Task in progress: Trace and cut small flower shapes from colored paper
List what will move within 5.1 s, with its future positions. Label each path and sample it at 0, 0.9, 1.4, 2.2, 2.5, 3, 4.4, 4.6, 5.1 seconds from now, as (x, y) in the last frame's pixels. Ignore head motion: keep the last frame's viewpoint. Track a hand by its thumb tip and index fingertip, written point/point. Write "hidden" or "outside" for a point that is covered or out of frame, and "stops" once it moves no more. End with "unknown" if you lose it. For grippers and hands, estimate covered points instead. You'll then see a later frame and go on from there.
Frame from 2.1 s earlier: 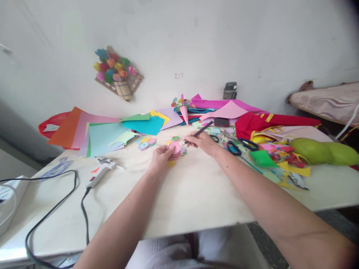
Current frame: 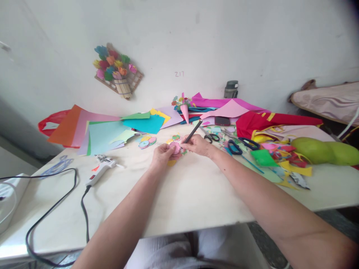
black pen: (192, 133) (193, 132) (194, 131) (194, 132) (194, 132) (195, 131) (197, 142) (206, 133) (205, 137)
pink paper circle: (176, 149) (177, 148) (177, 148) (177, 148) (177, 149) (178, 149) (181, 148) (191, 133) (197, 138)
left hand: (178, 146)/(172, 149) (179, 147)/(173, 150) (179, 146)/(173, 150) (179, 147)/(173, 150) (179, 147)/(173, 150) (179, 147)/(173, 150) (180, 145)/(180, 150) (176, 142)/(175, 147) (172, 142)/(170, 147)
right hand: (180, 147)/(181, 146) (181, 145)/(182, 145) (182, 143)/(184, 143) (181, 146)/(182, 145) (181, 146)/(182, 146) (182, 144)/(183, 144) (181, 143)/(185, 147) (192, 130)/(194, 137) (198, 136)/(200, 138)

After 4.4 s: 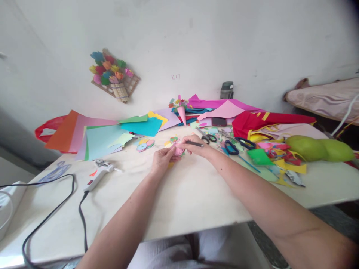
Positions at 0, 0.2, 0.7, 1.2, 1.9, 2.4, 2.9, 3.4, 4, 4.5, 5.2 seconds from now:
black pen: (194, 143) (202, 134) (202, 138) (199, 139) (192, 143) (196, 139) (199, 137) (210, 128) (179, 152) (181, 150) (184, 145)
pink paper circle: (178, 150) (187, 135) (194, 140) (192, 147) stops
pink paper flower template: (176, 150) (171, 148) (168, 146) (169, 146) (177, 146) (181, 140) (182, 137) (197, 123) (162, 149) (166, 149) (166, 150)
yellow paper circle: (170, 164) (170, 164) (170, 164) (170, 164) (170, 164) (167, 164) (165, 157) (160, 150) (153, 147) (160, 150) (160, 150)
left hand: (177, 147)/(178, 152) (173, 144)/(172, 150) (169, 144)/(167, 149) (170, 145)/(166, 151) (170, 157)/(165, 155) (170, 165)/(165, 163) (167, 158)/(164, 154) (166, 150)/(162, 152) (160, 147)/(159, 148) (164, 152)/(165, 153) (165, 150)/(165, 155)
right hand: (178, 145)/(182, 149) (189, 132)/(191, 138) (195, 138)/(197, 140) (193, 138)/(194, 138) (178, 143)/(179, 147) (183, 139)/(186, 143) (185, 136)/(187, 140) (200, 121)/(199, 127) (165, 148)/(167, 152) (169, 148)/(171, 151) (171, 142)/(172, 148)

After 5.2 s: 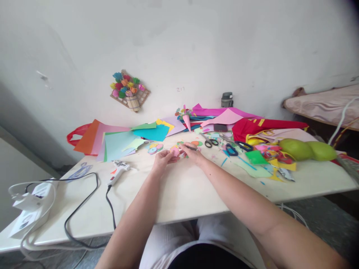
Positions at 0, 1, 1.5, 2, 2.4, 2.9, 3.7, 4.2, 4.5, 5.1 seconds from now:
yellow paper circle: (173, 149) (173, 149) (174, 152) stops
right hand: (180, 144)/(181, 149) (176, 151)/(179, 154) (176, 151)/(179, 155) (177, 152)/(180, 155) (179, 153)/(182, 156) (180, 153)/(184, 156) (179, 152)/(182, 155) (180, 149)/(180, 150) (183, 141)/(179, 143) (178, 148)/(179, 147)

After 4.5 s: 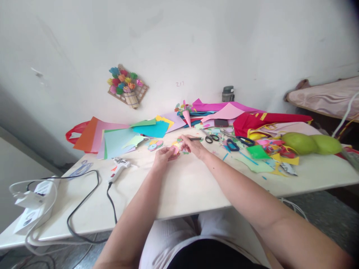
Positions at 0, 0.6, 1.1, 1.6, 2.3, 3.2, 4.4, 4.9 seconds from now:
right hand: (182, 137)/(178, 139) (178, 144)/(179, 144) stops

